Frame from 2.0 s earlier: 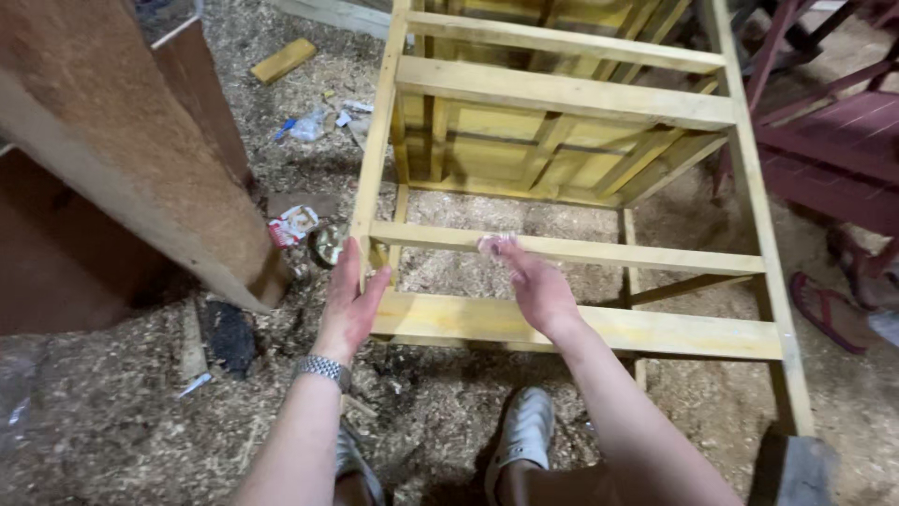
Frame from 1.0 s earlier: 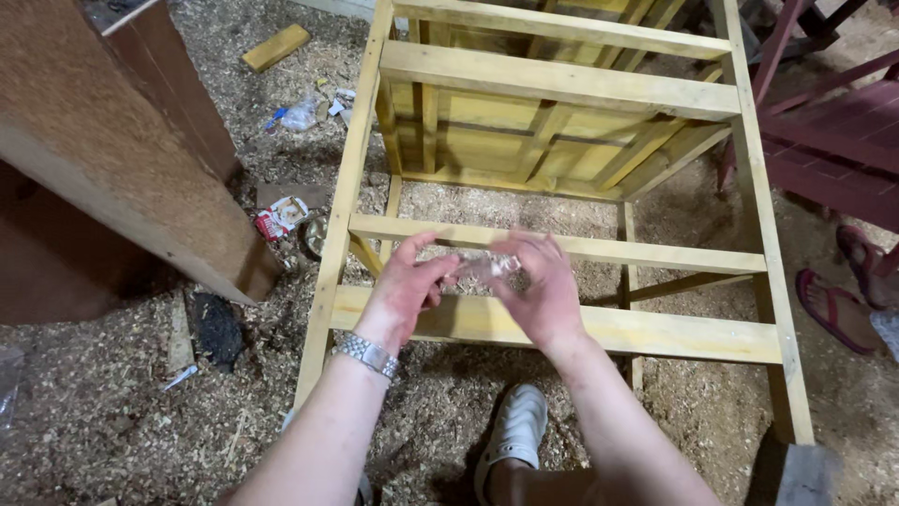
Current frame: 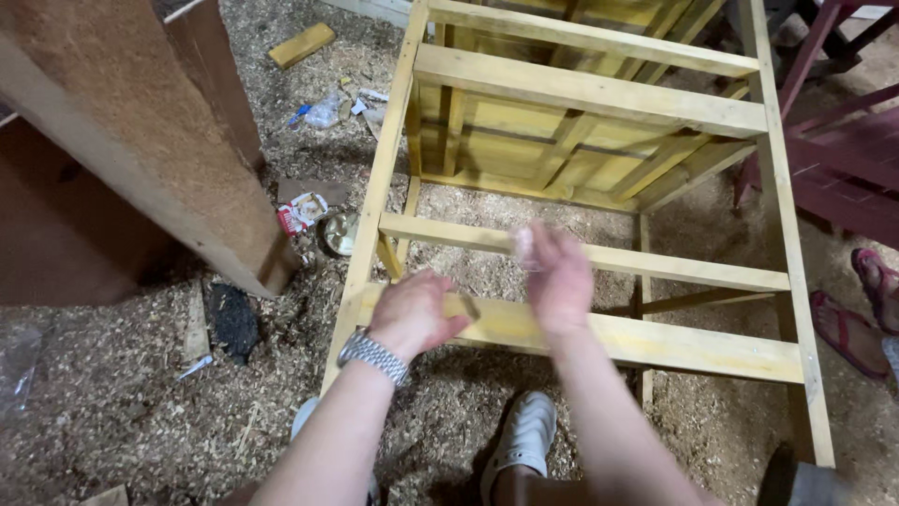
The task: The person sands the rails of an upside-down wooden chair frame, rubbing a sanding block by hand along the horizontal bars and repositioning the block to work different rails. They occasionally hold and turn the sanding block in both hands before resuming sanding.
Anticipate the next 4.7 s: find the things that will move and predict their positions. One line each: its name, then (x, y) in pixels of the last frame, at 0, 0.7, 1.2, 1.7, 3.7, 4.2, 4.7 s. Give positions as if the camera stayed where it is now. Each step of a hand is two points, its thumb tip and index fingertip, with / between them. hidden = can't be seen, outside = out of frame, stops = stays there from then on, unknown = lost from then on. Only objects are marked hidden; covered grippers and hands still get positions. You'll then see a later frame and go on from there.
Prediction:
worn pink and white sandpaper: (530, 247) (564, 255) (628, 267) (671, 275) (704, 289) (746, 281) (732, 290)
left hand: (467, 322)/(441, 293) (440, 355)/(427, 289) (449, 359)/(428, 293) (503, 310)/(476, 264) (521, 260)/(469, 253) (525, 262)/(471, 267) (523, 261)/(471, 261)
right hand: (549, 247)/(537, 229) (542, 276)/(540, 241) (622, 286)/(606, 235) (661, 275)/(642, 272) (702, 283)/(676, 268) (732, 264)/(707, 265) (721, 314)/(708, 276)

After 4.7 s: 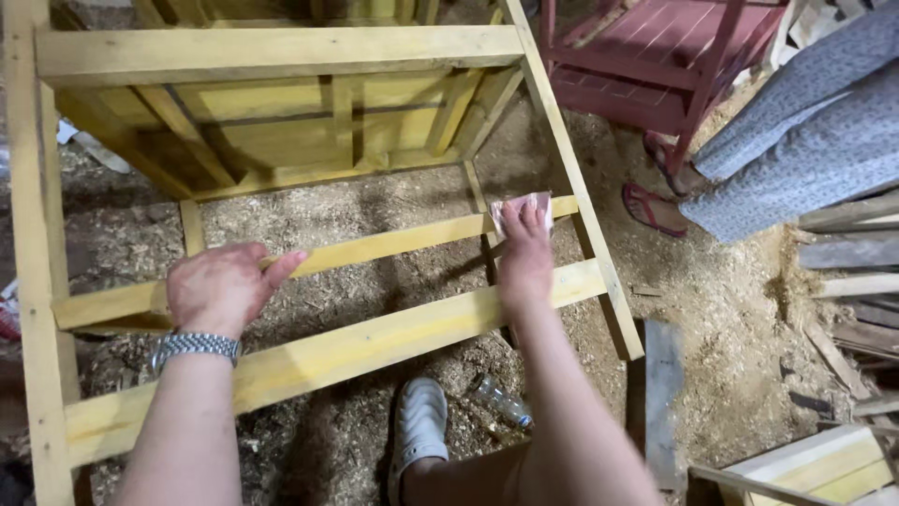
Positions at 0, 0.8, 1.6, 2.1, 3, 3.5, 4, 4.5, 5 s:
worn pink and white sandpaper: (521, 215) (415, 241) (521, 223) (537, 220) (522, 219) (360, 240) (287, 249) (363, 236) (277, 248)
left hand: (305, 263)/(255, 281) (306, 263)/(253, 273) (312, 259)/(264, 267) (311, 262)/(249, 291) (313, 259)/(261, 278) (201, 300)/(180, 256) (151, 342)/(98, 285) (126, 350)/(67, 295) (121, 350)/(42, 293)
right hand: (518, 241)/(500, 209) (422, 271)/(402, 233) (519, 248)/(507, 216) (536, 244)/(516, 209) (529, 251)/(503, 206) (388, 282)/(343, 241) (287, 269)/(273, 244) (351, 281)/(320, 266) (311, 281)/(245, 277)

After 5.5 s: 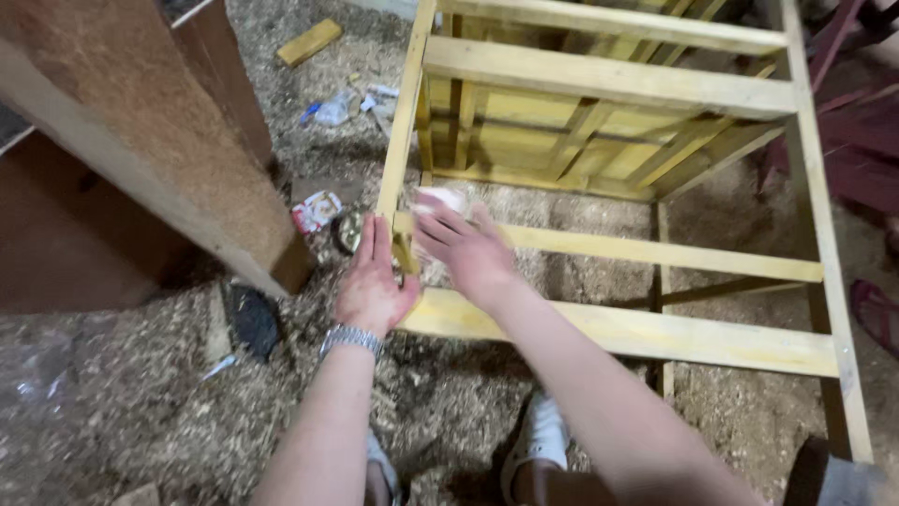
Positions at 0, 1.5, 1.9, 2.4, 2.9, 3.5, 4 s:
worn pink and white sandpaper: (437, 208) (417, 207) (489, 222) (522, 237) (505, 224) (464, 222) (450, 222)
right hand: (461, 260)/(417, 230) (434, 263)/(398, 228) (507, 263)/(459, 236) (536, 282)/(496, 253) (528, 262)/(477, 233) (488, 279)/(445, 241) (475, 277)/(436, 240)

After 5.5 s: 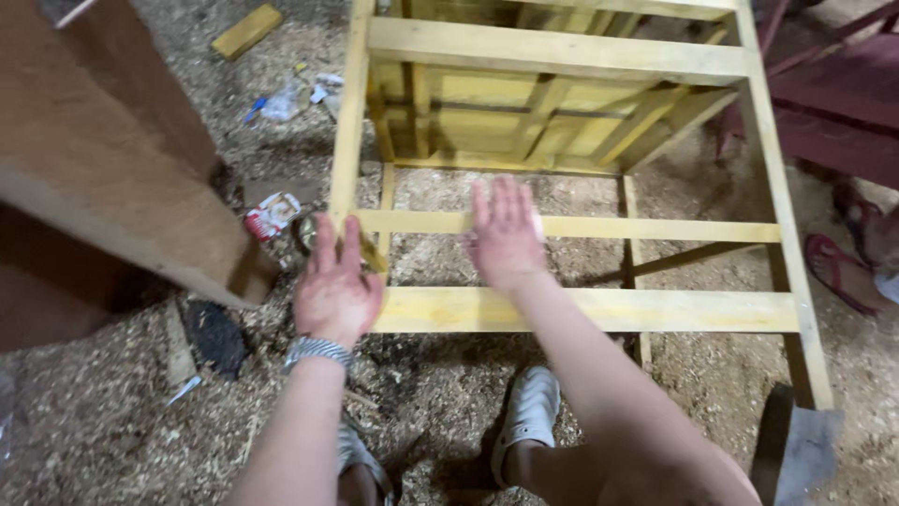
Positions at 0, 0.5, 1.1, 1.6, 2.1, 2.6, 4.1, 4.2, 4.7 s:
worn pink and white sandpaper: (506, 232) (525, 243) (487, 237) (368, 244) (422, 236) (557, 237) (536, 245) stops
left hand: (370, 275)/(346, 215) (374, 278)/(347, 221) (369, 277)/(325, 216) (373, 275)/(310, 213) (373, 276)/(336, 219) (413, 280)/(394, 218) (516, 244)/(518, 256) (517, 243)/(518, 252) (525, 235)/(521, 239)
right hand: (457, 239)/(470, 183) (505, 236)/(520, 185) (478, 233)/(479, 200) (372, 238)/(365, 184) (417, 237)/(442, 186) (541, 232)/(560, 187) (557, 228)/(532, 223) (551, 236)/(536, 228) (563, 241)/(542, 221)

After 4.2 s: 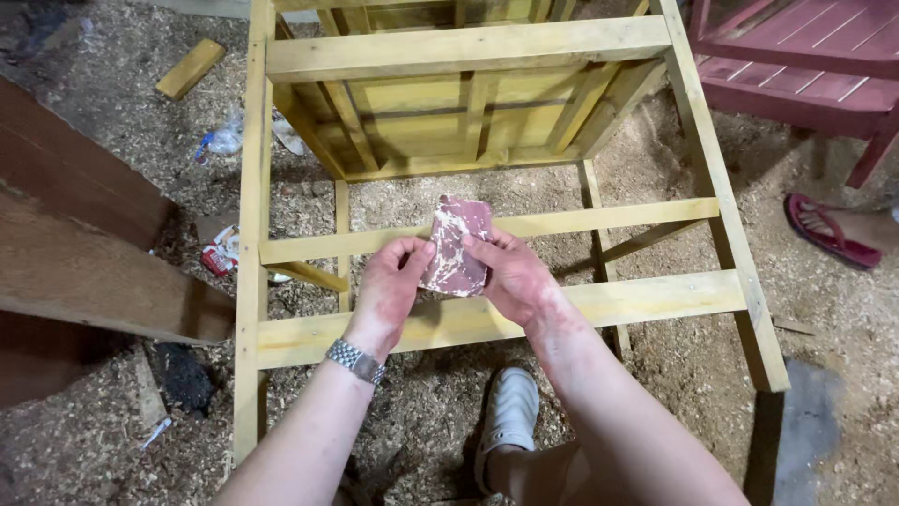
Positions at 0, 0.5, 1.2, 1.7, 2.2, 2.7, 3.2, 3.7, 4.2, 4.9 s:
worn pink and white sandpaper: (458, 247) (455, 243) (452, 243) (512, 244) (526, 220) (473, 225) (469, 236) (587, 248) (528, 253) (551, 217)
left hand: (434, 249)/(439, 258) (441, 240)/(439, 244) (420, 237)/(417, 235) (403, 274)/(385, 223) (416, 250)/(390, 220) (410, 255)/(390, 225) (415, 255)/(395, 226) (414, 253)/(393, 228) (499, 248)/(497, 253) (416, 271)/(397, 213)
right hand: (471, 237)/(458, 230) (479, 241)/(463, 222) (455, 252)/(437, 228) (529, 271)/(509, 212) (521, 262)/(514, 210) (480, 267)/(463, 222) (464, 259)/(463, 232) (591, 249)/(584, 224) (551, 237)/(535, 224) (570, 235)/(561, 194)

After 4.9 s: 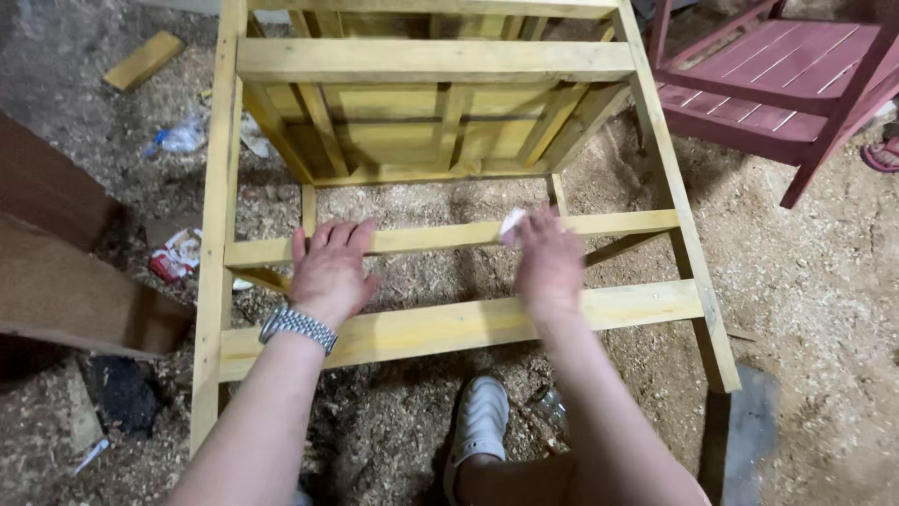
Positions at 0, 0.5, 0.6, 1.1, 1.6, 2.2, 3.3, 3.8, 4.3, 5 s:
worn pink and white sandpaper: (523, 226) (530, 226) (567, 224) (585, 227) (465, 249) (525, 236) (591, 224) (636, 223) (634, 223) (517, 230)
left hand: (390, 276)/(371, 217) (390, 278)/(369, 231) (391, 283)/(369, 231) (385, 287)/(363, 232) (386, 292)/(356, 242) (396, 270)/(354, 241) (394, 250)/(355, 241) (403, 233)/(350, 269) (401, 235)/(361, 244) (408, 284)/(373, 233)
right hand: (541, 244)/(532, 204) (542, 251)/(525, 219) (573, 246)/(560, 206) (582, 254)/(575, 212) (482, 272)/(463, 234) (530, 250)/(530, 220) (585, 254)/(575, 226) (615, 238)/(613, 206) (630, 246)/(635, 200) (527, 252)/(526, 216)

